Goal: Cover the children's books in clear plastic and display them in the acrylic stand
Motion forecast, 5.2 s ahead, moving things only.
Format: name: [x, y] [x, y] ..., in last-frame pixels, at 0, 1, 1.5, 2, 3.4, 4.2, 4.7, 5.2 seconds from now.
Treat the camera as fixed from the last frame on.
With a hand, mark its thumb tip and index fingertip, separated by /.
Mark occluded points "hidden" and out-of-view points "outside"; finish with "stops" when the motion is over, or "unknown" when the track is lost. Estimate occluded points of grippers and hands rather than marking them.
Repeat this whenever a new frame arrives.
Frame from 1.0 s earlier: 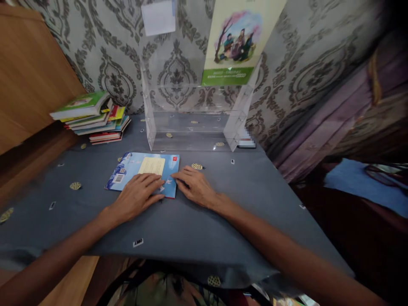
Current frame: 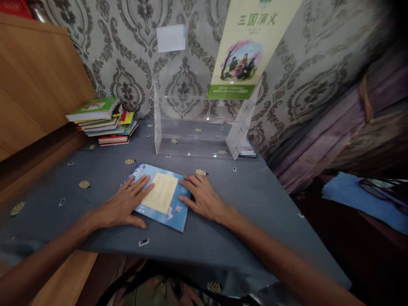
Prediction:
blue children's fairy-tale book: [157, 196] [178, 169] [182, 188] [182, 190] [155, 192] stops
left hand: [145, 226]/[154, 186] [152, 173]/[147, 187] [156, 173]/[152, 181] [168, 166]/[170, 162] [194, 188]/[187, 181] [192, 183]/[185, 185] [191, 181]/[186, 185] [190, 180]/[186, 184]
right hand: [179, 197]/[178, 184] [207, 181]/[203, 173] [195, 173]/[203, 181] [200, 172]/[201, 175] [201, 170]/[194, 168] [203, 168]/[199, 175] [203, 170]/[197, 173] [202, 176]/[195, 173]

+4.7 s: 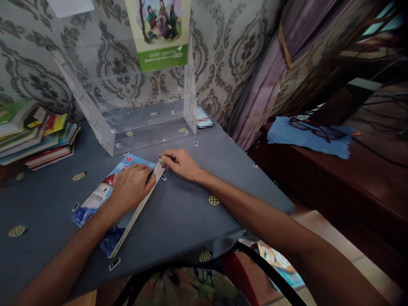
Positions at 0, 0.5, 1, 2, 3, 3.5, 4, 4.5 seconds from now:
left hand: [153, 174]/[150, 179] [151, 173]/[150, 178] [155, 175]/[151, 178] [124, 220]/[129, 194] [142, 232]/[154, 221] [143, 232]/[152, 222] [127, 200]/[133, 190] [107, 178]/[110, 172]
right hand: [161, 157]/[158, 163] [163, 163]/[157, 164] [163, 157]/[154, 152] [155, 169]/[153, 168] [147, 181]/[142, 180] [154, 221]/[142, 219] [155, 240]/[149, 242] [147, 225]/[144, 230]

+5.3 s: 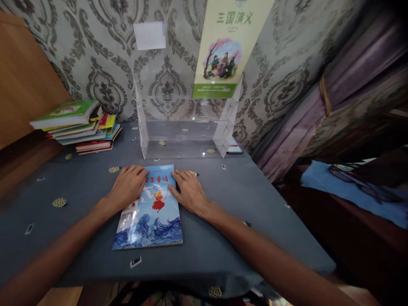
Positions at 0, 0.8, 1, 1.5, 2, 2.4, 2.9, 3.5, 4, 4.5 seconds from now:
left hand: [146, 177]/[149, 173] [162, 174]/[171, 168] [162, 174]/[171, 168] [163, 174]/[171, 171] [163, 176]/[169, 172] [136, 175]/[143, 172] [130, 177]/[139, 172] [130, 177]/[139, 172] [130, 177]/[139, 171] [128, 181]/[137, 174]
right hand: [169, 185]/[170, 174] [170, 182]/[169, 169] [170, 182]/[169, 169] [169, 181]/[169, 169] [169, 181]/[168, 170] [169, 181]/[169, 171] [170, 185]/[169, 175] [177, 211]/[169, 205] [184, 248]/[174, 243] [185, 252]/[173, 246]

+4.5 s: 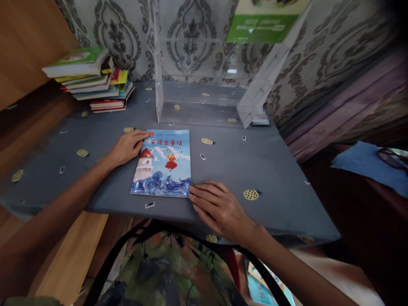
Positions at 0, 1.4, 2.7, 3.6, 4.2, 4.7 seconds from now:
left hand: [143, 141]/[152, 136] [121, 199]/[140, 193] [176, 204]/[189, 198] [180, 205]/[194, 197] [182, 205]/[194, 196] [183, 208]/[193, 198]

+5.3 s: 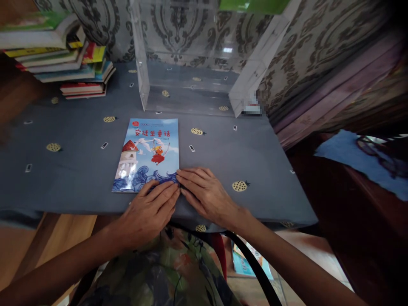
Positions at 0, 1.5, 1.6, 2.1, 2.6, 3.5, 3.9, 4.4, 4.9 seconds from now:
blue children's fairy-tale book: [149, 154] [149, 154] [149, 154] [149, 154] [149, 154] [149, 161] [153, 158] [167, 148] [170, 142]
left hand: [172, 206]/[182, 193] [172, 209]/[179, 192] [172, 210]/[178, 192] [165, 206]/[174, 192] [145, 176]/[151, 163] [130, 145]/[124, 134] [153, 149]/[145, 135] [167, 136]/[154, 122] unknown
right hand: [182, 189]/[171, 180] [183, 194]/[171, 183] [183, 195]/[170, 184] [178, 189]/[167, 181] [174, 169]/[169, 160] [168, 154]/[169, 141] [172, 153]/[170, 141] [184, 150]/[185, 133] [190, 132]/[185, 133]

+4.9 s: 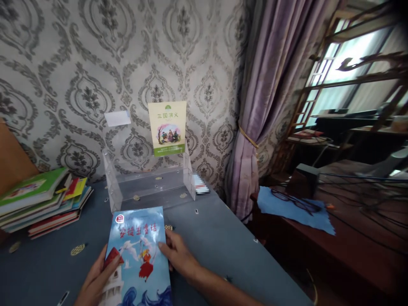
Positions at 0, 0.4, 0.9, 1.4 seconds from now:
blue children's fairy-tale book: [137, 262] [141, 260] [148, 252] [159, 218]
right hand: [154, 243]/[152, 240] [158, 237]/[159, 237] [163, 230]/[162, 231] [173, 204]/[172, 204]

